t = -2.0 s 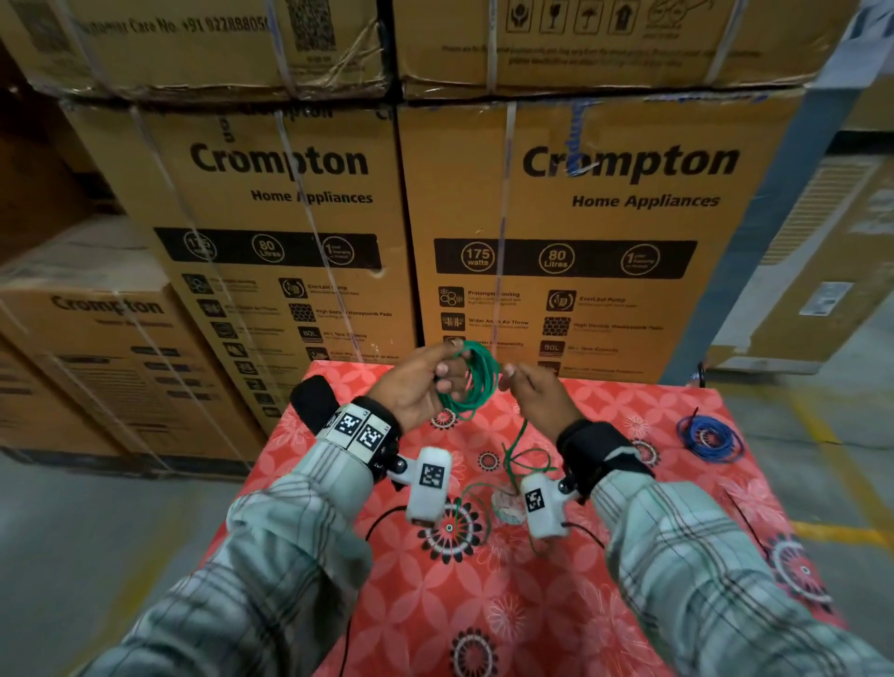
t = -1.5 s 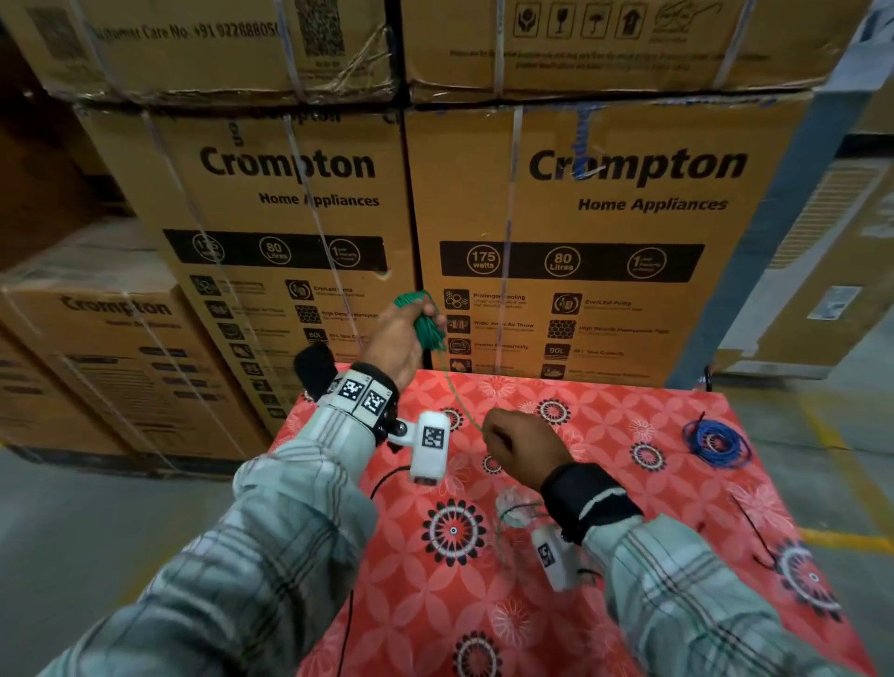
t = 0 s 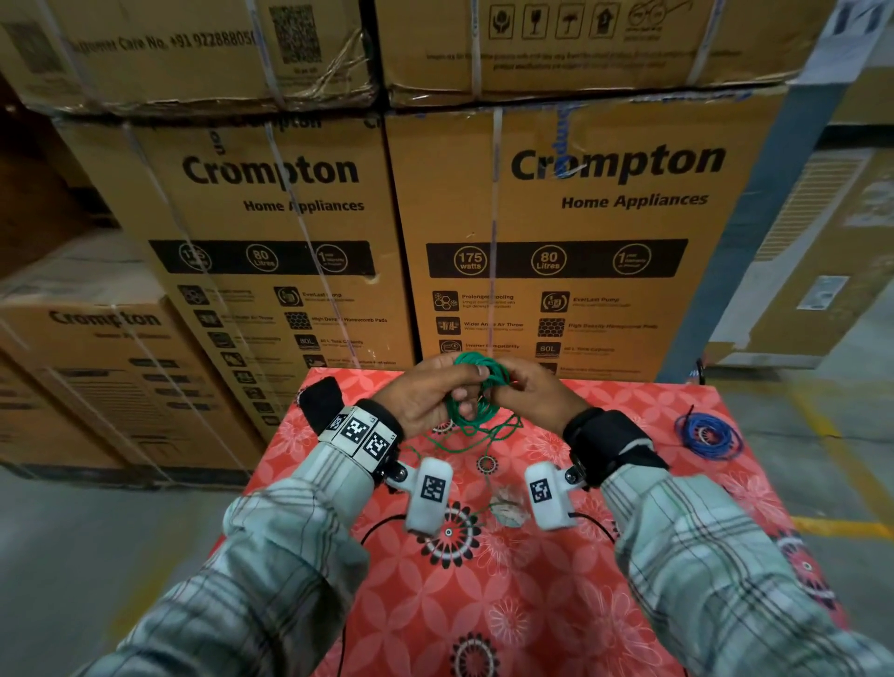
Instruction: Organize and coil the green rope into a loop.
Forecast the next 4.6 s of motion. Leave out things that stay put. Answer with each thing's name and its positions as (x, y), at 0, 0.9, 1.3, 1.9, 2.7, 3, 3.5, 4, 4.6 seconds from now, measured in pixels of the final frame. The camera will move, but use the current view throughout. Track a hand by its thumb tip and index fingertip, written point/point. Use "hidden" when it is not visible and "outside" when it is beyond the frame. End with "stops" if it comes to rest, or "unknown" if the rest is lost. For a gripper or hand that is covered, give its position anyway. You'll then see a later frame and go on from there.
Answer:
green rope: (475, 392) (470, 367) (434, 317) (395, 288) (445, 306) (442, 288) (395, 240) (424, 304) (414, 313)
left hand: (486, 371)/(494, 373) (462, 337)/(467, 345) (411, 286)/(417, 292) (370, 259)/(376, 266) (430, 275)/(436, 282) (422, 254)/(429, 261) (370, 213)/(375, 220) (411, 270)/(417, 277) (407, 279)/(414, 286)
right hand: (484, 391)/(473, 380) (497, 408)/(493, 412) (520, 417)/(501, 417) (525, 390)/(531, 405) (483, 372)/(477, 338) (453, 384)/(439, 391) (507, 456)/(503, 465) (492, 378)/(491, 351) (433, 420)/(426, 405)

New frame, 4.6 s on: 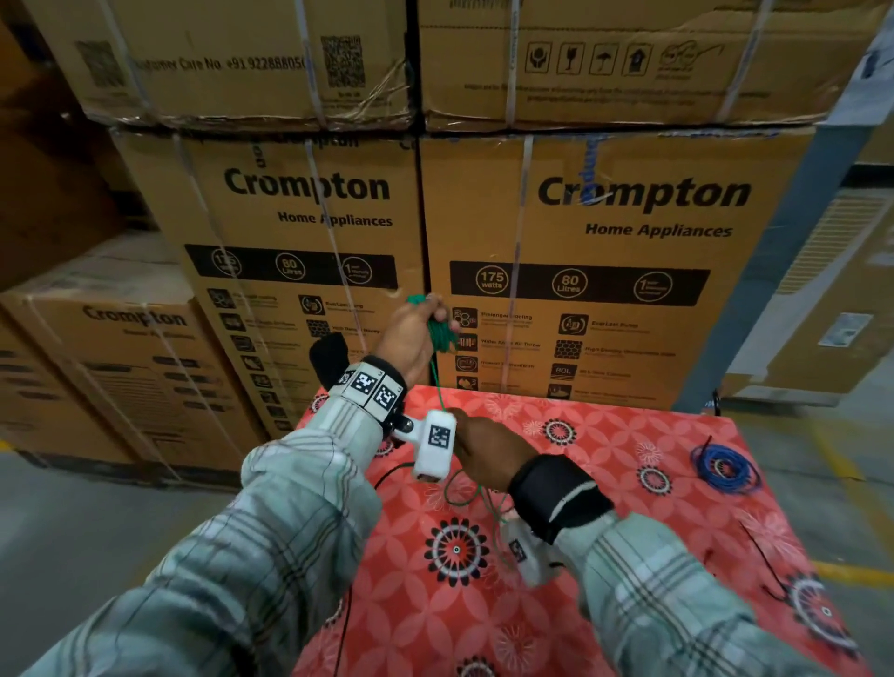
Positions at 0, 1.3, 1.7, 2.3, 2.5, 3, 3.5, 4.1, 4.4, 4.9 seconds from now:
green rope: (437, 328) (432, 328) (466, 385) (459, 309) (442, 328) (489, 388) (454, 340) (494, 384) (474, 352) (422, 321)
left hand: (433, 294)/(440, 302) (421, 298)/(432, 302) (473, 358)/(486, 380) (444, 276)/(461, 284) (447, 311)/(456, 316) (492, 352)/(504, 375) (454, 319)/(469, 326) (482, 351)/(493, 368) (460, 320)/(469, 330) (404, 291)/(413, 297)
right hand: (449, 434)/(443, 418) (464, 455)/(458, 450) (494, 356)/(501, 358) (485, 404)/(474, 416) (475, 414)/(463, 414) (518, 345)/(518, 359) (475, 418)/(468, 418) (529, 346)/(522, 366) (499, 387)/(492, 407) (507, 433)/(510, 434)

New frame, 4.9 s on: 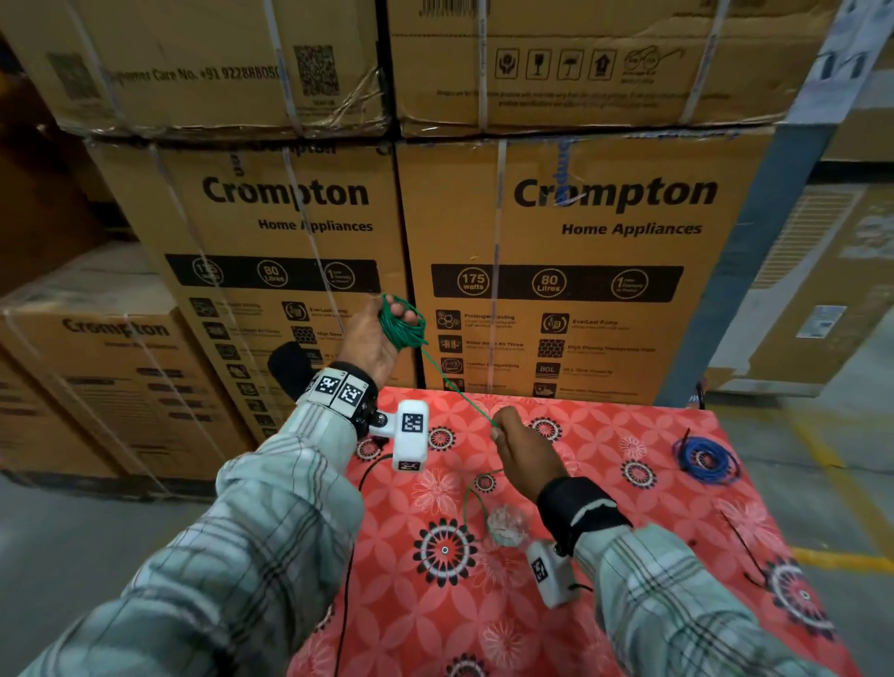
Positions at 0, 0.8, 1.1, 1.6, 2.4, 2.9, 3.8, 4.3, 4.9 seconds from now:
green rope: (402, 324) (474, 390) (468, 347) (433, 344) (497, 401) (494, 395) (500, 414) (534, 458) (625, 531)
left hand: (384, 295)/(392, 301) (471, 345)/(491, 373) (449, 310)/(462, 329) (428, 315)/(435, 321) (495, 363)/(490, 388) (476, 359)/(472, 380) (489, 378)/(497, 391) (532, 392)/(537, 442) (620, 480)/(613, 509)
right hand: (490, 432)/(493, 433) (493, 336)/(504, 351) (508, 368)/(503, 384) (491, 425)/(482, 426) (523, 364)/(519, 376) (506, 367)/(486, 384) (513, 387)/(510, 404) (547, 430)/(548, 451) (656, 514)/(646, 508)

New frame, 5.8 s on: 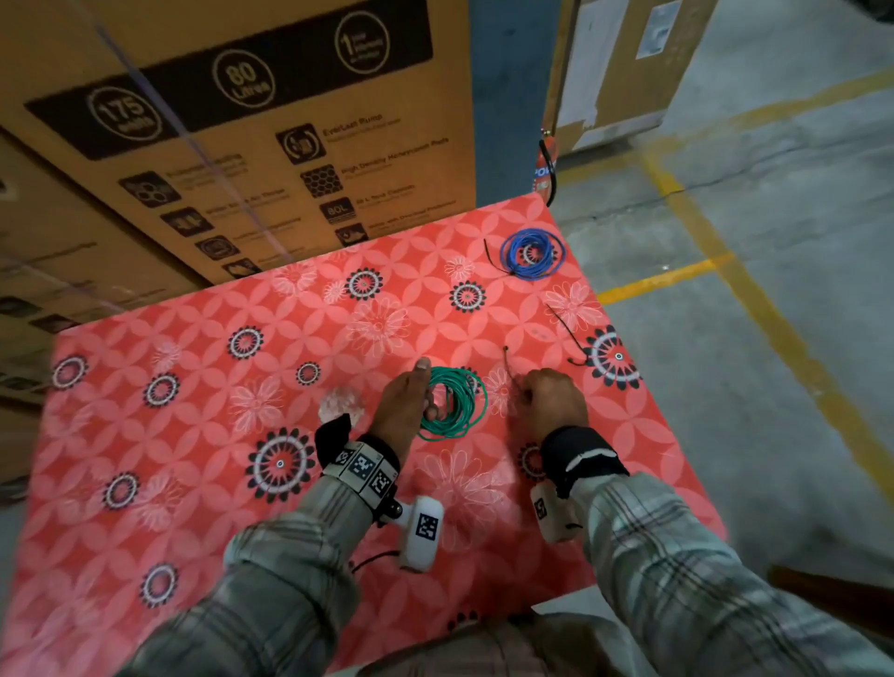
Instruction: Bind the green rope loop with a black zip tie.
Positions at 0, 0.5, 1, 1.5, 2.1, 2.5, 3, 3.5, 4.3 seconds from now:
green rope: (451, 402) (370, 369) (273, 357) (239, 356) (254, 369) (233, 377) (239, 382) (251, 390) (255, 387)
black zip tie: (511, 374) (368, 333) (276, 333) (244, 330) (210, 327) (243, 364) (227, 323) stops
left hand: (423, 359)/(429, 395) (341, 319)/(348, 366) (226, 303)/(250, 355) (180, 301)/(230, 353) (210, 330)/(224, 341) (186, 330)/(200, 341) (191, 337)/(206, 345) (211, 336)/(220, 346) (214, 333)/(227, 343)
right hand: (519, 398)/(525, 403) (412, 350)/(411, 352) (306, 371)/(312, 370) (243, 354)/(248, 355) (251, 358)/(255, 368) (226, 361)/(205, 379) (198, 327)/(176, 303) (223, 331)/(215, 322) (232, 332)/(225, 330)

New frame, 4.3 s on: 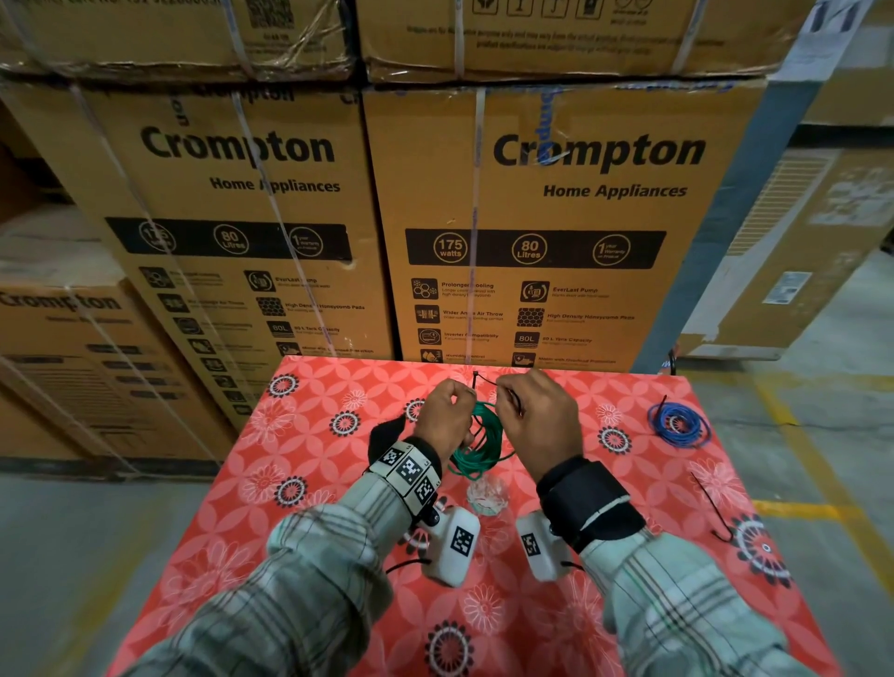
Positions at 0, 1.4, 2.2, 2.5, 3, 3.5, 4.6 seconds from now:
right hand: (506, 392)/(500, 390) (505, 391)/(502, 393) (504, 389)/(501, 393) (505, 391)/(501, 393) (505, 387)/(499, 392) (498, 374)/(489, 384) (496, 352)/(493, 362)

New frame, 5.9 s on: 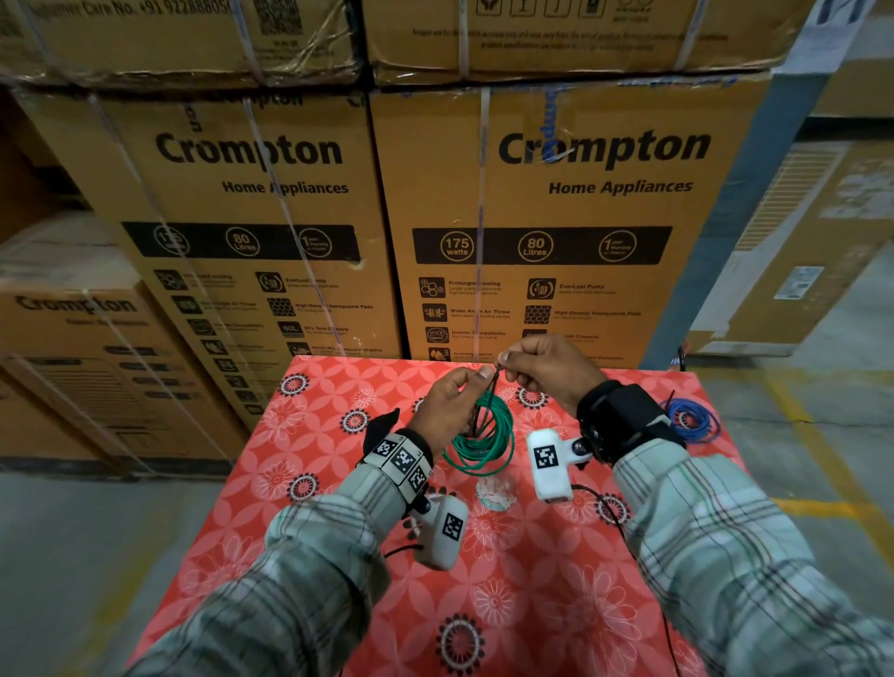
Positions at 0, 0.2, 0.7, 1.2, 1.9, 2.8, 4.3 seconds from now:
green rope: (481, 434) (480, 434) (479, 430) (474, 439) (480, 432) (481, 421) (534, 425)
black zip tie: (493, 384) (494, 384) (491, 380) (496, 361) (501, 340) (505, 316) (534, 364)
left hand: (492, 366)/(487, 391) (494, 369)/(487, 390) (490, 373)/(487, 385) (488, 381)/(483, 398) (486, 375)/(478, 394) (485, 374)/(479, 387) (512, 388)/(528, 393)
right hand: (502, 358)/(500, 368) (500, 363)/(498, 373) (494, 357)/(497, 372) (504, 323)/(502, 339) (486, 357)/(493, 372) (503, 310)/(505, 329) (558, 354)/(550, 353)

